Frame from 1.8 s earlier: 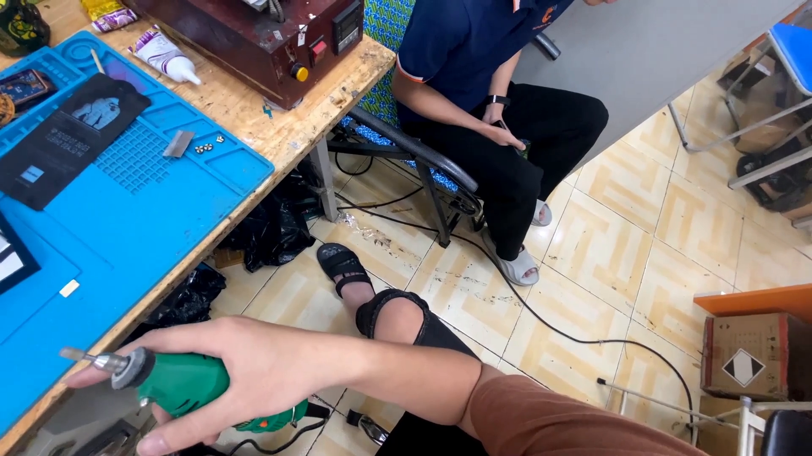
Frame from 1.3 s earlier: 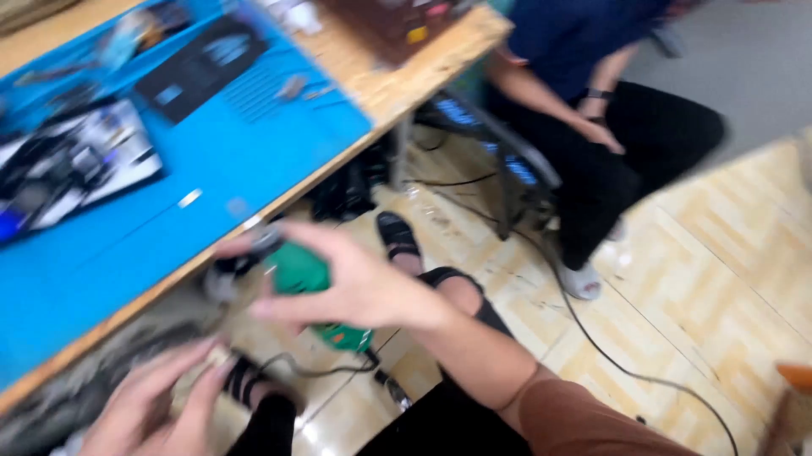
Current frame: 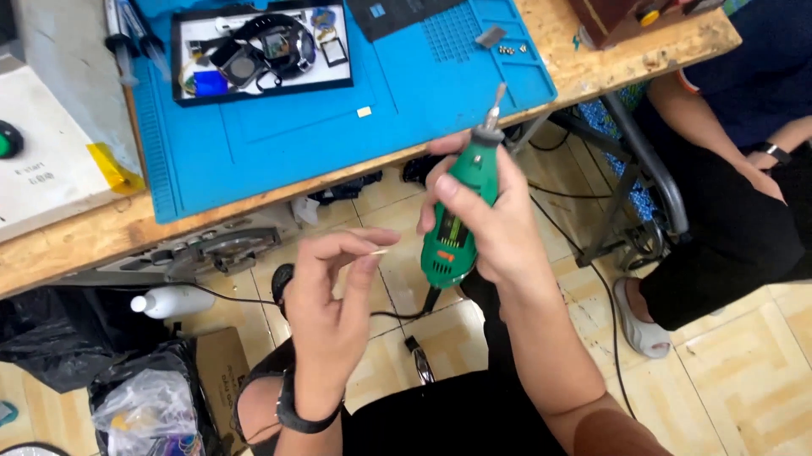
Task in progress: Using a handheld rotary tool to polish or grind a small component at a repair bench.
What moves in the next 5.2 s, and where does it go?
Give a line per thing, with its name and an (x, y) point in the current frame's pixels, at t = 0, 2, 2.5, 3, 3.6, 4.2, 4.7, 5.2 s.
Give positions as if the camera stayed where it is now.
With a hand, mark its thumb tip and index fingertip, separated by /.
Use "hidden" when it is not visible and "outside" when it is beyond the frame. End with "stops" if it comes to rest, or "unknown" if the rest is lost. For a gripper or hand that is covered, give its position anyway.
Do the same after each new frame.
green handheld rotary tool: (464, 203) (449, 249) (437, 243) (430, 254) (363, 261) (349, 261) (311, 264) (305, 266)
small thin cream-colored component: (377, 253) hidden hidden hidden (295, 225) (326, 281) (304, 269) (292, 265)
right hand: (435, 181)/(434, 151) (422, 252)/(409, 201) (412, 253)/(396, 198) (401, 270)/(389, 204) (365, 297)/(352, 176) (353, 282)/(343, 172) (335, 313)/(314, 202) (332, 320)/(309, 209)

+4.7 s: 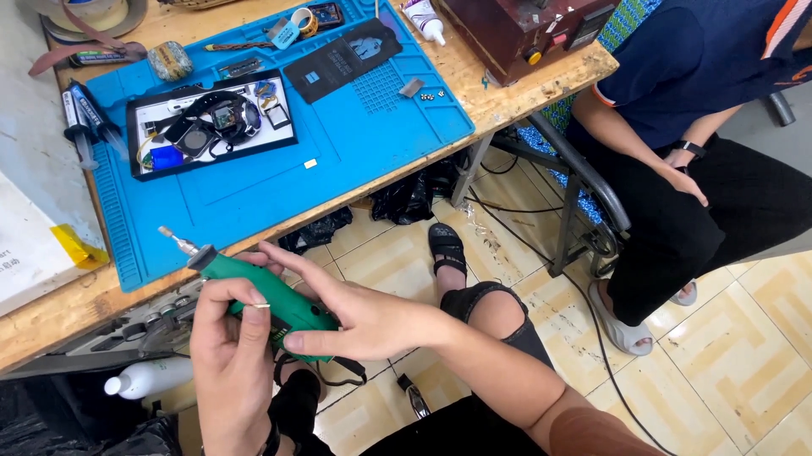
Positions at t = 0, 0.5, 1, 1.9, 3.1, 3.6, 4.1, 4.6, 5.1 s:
green handheld rotary tool: (266, 299) (262, 302) (254, 316) (198, 343) (218, 330) (238, 321) (240, 319) (237, 328) (239, 326)
small thin cream-colored component: (261, 305) (251, 304) (241, 307) (186, 333) (212, 318) (235, 309) (235, 307) (238, 315) (258, 305)
left hand: (255, 298)/(258, 305) (245, 299)/(246, 304) (234, 306)/(238, 305) (176, 335)/(182, 332) (205, 319)/(211, 317) (224, 306)/(231, 307) (223, 304)/(230, 305) (227, 310)/(234, 311) (246, 304)/(252, 301)
right hand: (290, 339)/(264, 243) (289, 346)/(260, 250) (316, 286)/(292, 226) (397, 96)/(394, 86) unknown

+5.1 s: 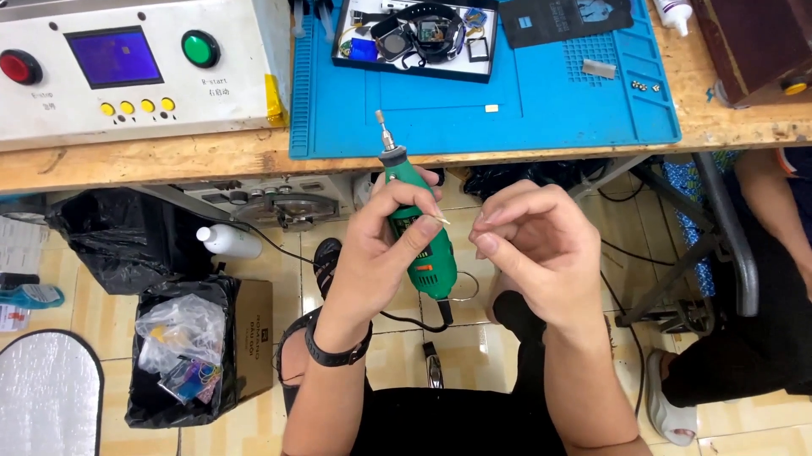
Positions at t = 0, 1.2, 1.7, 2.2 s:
small thin cream-colored component: (443, 219) (461, 223) (463, 226) (467, 224)
left hand: (435, 214)/(437, 213) (442, 225)/(450, 222) (453, 225)/(456, 224) (456, 225)/(458, 223)
right hand: (479, 236)/(488, 216) (466, 222)/(493, 206) (467, 228)/(484, 211) (470, 228)/(488, 211)

